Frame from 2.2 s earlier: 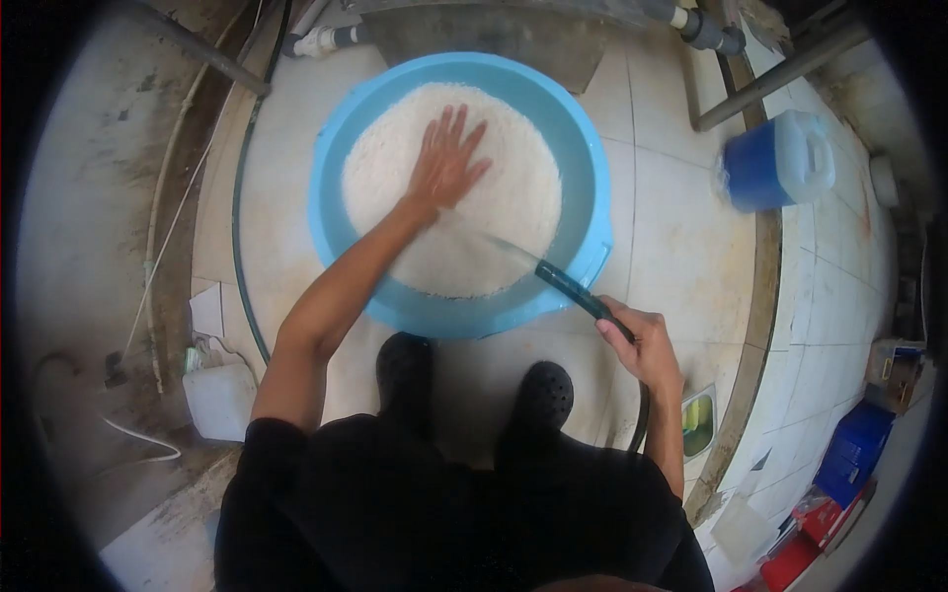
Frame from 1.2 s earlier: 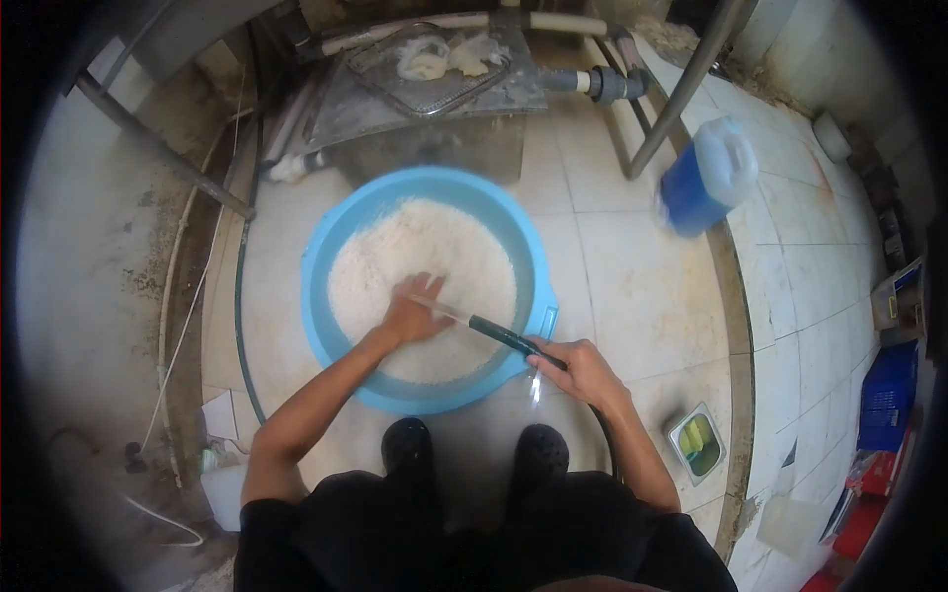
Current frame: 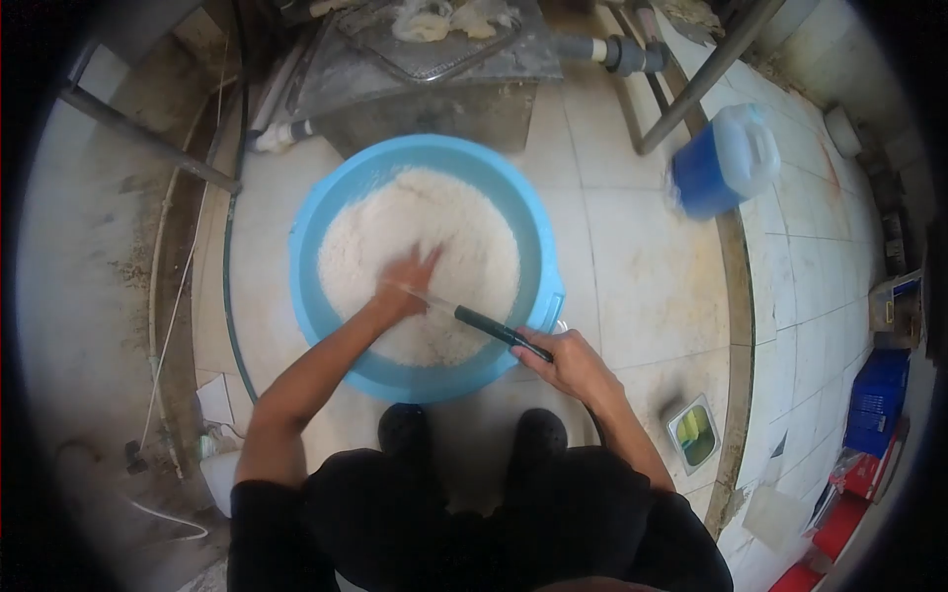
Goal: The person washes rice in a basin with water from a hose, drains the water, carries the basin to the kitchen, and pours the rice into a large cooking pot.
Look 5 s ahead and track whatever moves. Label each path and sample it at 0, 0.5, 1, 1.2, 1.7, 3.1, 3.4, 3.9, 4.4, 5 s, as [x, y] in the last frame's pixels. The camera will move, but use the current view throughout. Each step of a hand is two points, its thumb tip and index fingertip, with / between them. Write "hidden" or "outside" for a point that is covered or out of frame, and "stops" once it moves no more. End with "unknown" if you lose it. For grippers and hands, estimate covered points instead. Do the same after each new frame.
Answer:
left hand: [430, 305]/[432, 248] [441, 354]/[430, 291] [409, 265]/[404, 257] [427, 305]/[418, 283] [394, 220]/[372, 222] [454, 324]/[448, 274] [427, 300]/[430, 246] [439, 317]/[426, 272] [423, 270]/[426, 233] [513, 297]/[510, 262]

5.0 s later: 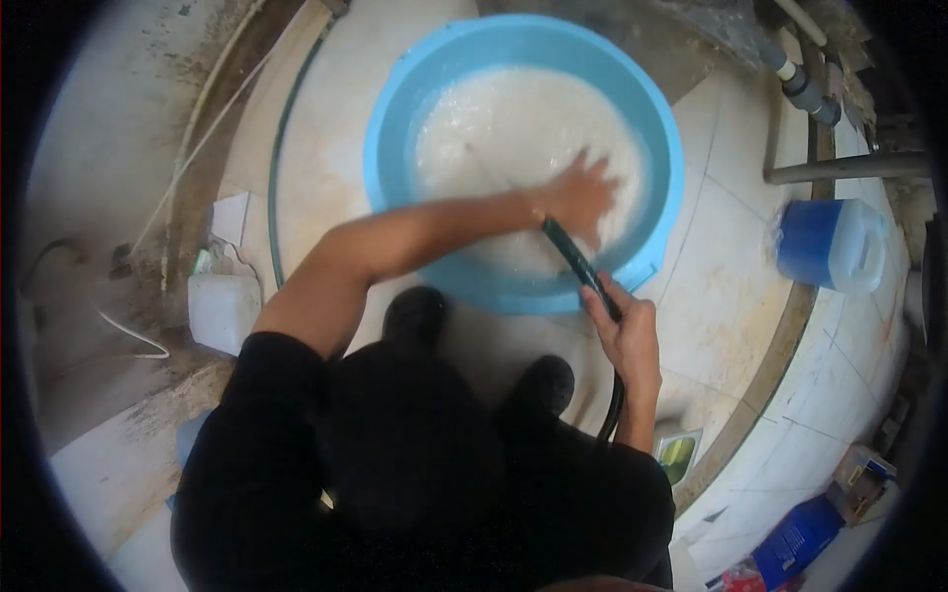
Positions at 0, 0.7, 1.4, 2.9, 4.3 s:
left hand: [601, 242]/[613, 205] [516, 196]/[561, 165] [540, 136]/[542, 98] [531, 178]/[530, 145] [567, 233]/[575, 213]

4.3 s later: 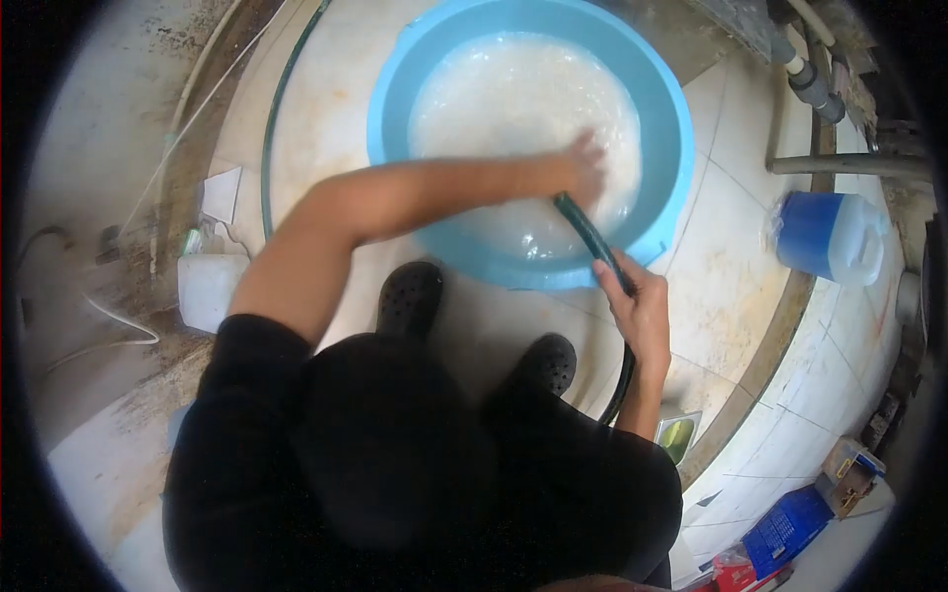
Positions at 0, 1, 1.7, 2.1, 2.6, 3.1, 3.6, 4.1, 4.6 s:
dark green water hose: [603, 253] [605, 251] [608, 251] [606, 250] [633, 256] [638, 266] [678, 272] [694, 284] [693, 282]
left hand: [575, 209]/[582, 189] [516, 100]/[502, 61] [561, 135]/[538, 133] [554, 149]/[546, 130] [573, 137]/[570, 113] [585, 125]/[565, 137] [570, 94]/[561, 101] [374, 59]/[372, 56] [392, 83]/[386, 86]
right hand: [601, 268]/[609, 257] [604, 266]/[610, 255] [608, 267]/[611, 259] [607, 264]/[611, 255] [627, 273]/[634, 263] [631, 282]/[639, 267] [670, 285]/[674, 278] [682, 289]/[694, 281] [639, 232]/[640, 221]

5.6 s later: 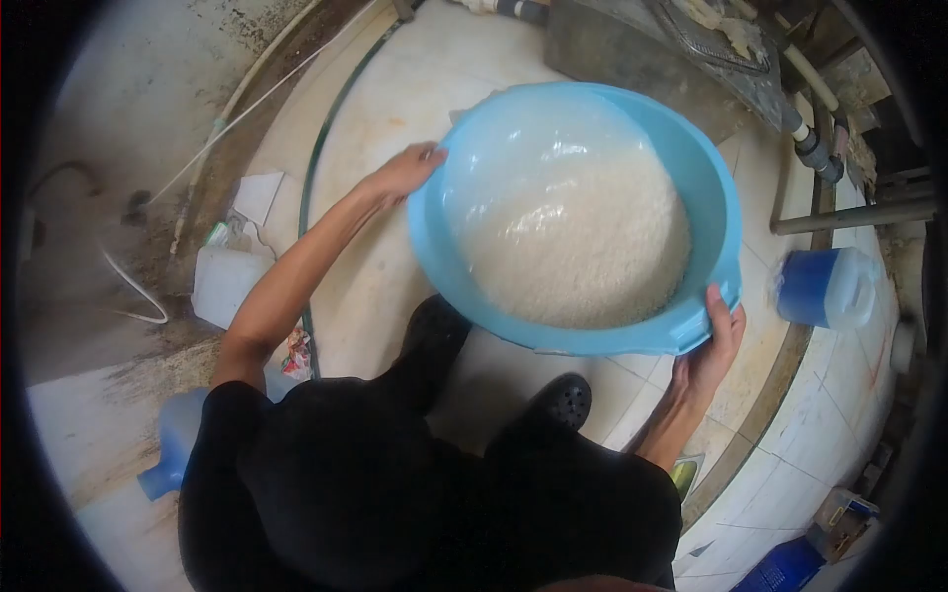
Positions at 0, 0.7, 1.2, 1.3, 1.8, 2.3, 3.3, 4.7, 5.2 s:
light blue plastic basin of rice: [573, 219] [569, 212] [570, 208] [570, 207] [566, 209] [566, 207] [551, 170] [548, 158] [537, 163]
left hand: [445, 153]/[448, 160] [444, 145]/[442, 154] [444, 140]/[447, 131] [444, 141]/[448, 132] [446, 140]/[451, 129] [450, 140]/[443, 124] [550, 286]/[552, 316] [518, 265]/[508, 287] [515, 271]/[497, 294]
right hand: [714, 289]/[708, 274] [713, 275]/[706, 257] [716, 268]/[708, 252] [718, 262]/[707, 250] [711, 261]/[700, 261] [662, 311]/[666, 300] [629, 290]/[627, 294] unknown

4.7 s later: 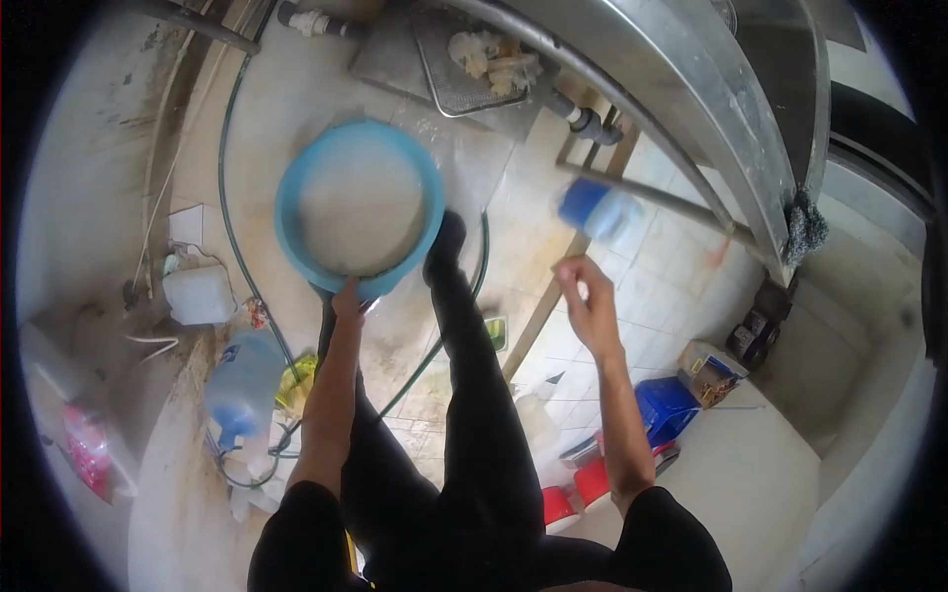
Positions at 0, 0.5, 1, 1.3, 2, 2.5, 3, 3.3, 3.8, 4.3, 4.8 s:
light blue plastic basin of rice: [360, 207] [356, 206] [361, 199] [360, 191] [359, 192] [360, 192] [361, 187] [361, 188] [360, 188] [363, 198] [370, 206]
left hand: [354, 274]/[354, 274] [354, 272]/[352, 273] [358, 262]/[364, 266] [356, 255]/[361, 256] [371, 258]/[358, 259] [377, 255]/[371, 260] [369, 248]/[372, 255] [378, 246]/[370, 256] [386, 236]/[384, 244] [398, 246]/[392, 255] [399, 261]/[394, 267]
right hand: [562, 270]/[560, 267] [614, 417]/[601, 422] [831, 217]/[817, 222] [867, 72]/[864, 78] unknown

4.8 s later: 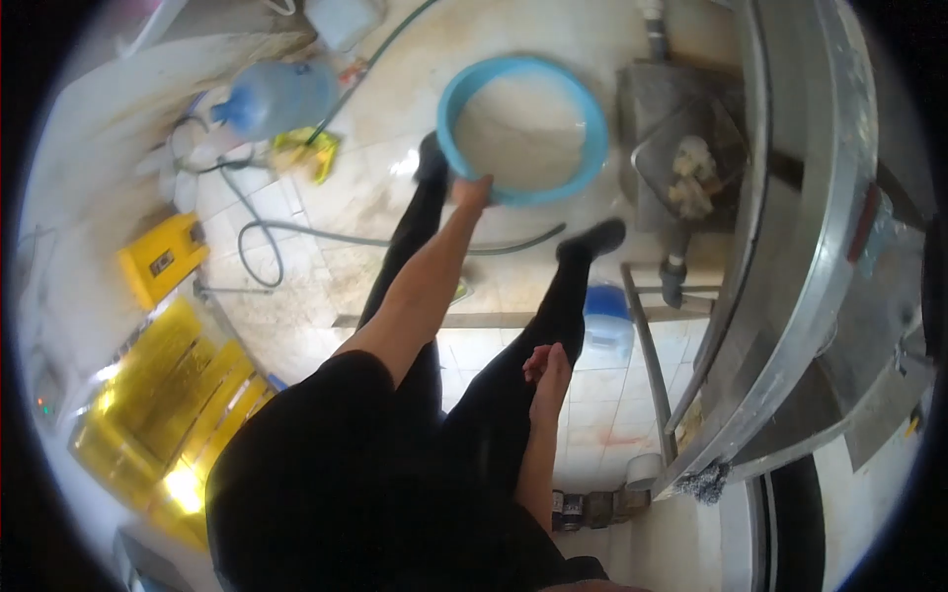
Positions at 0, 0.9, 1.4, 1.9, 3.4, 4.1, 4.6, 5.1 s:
left hand: [488, 179]/[477, 176] [493, 174]/[483, 176] [498, 170]/[483, 171] [499, 166]/[484, 167] [500, 160]/[487, 166] [500, 157]/[487, 159] [501, 156]/[490, 158] [497, 163]/[484, 162]

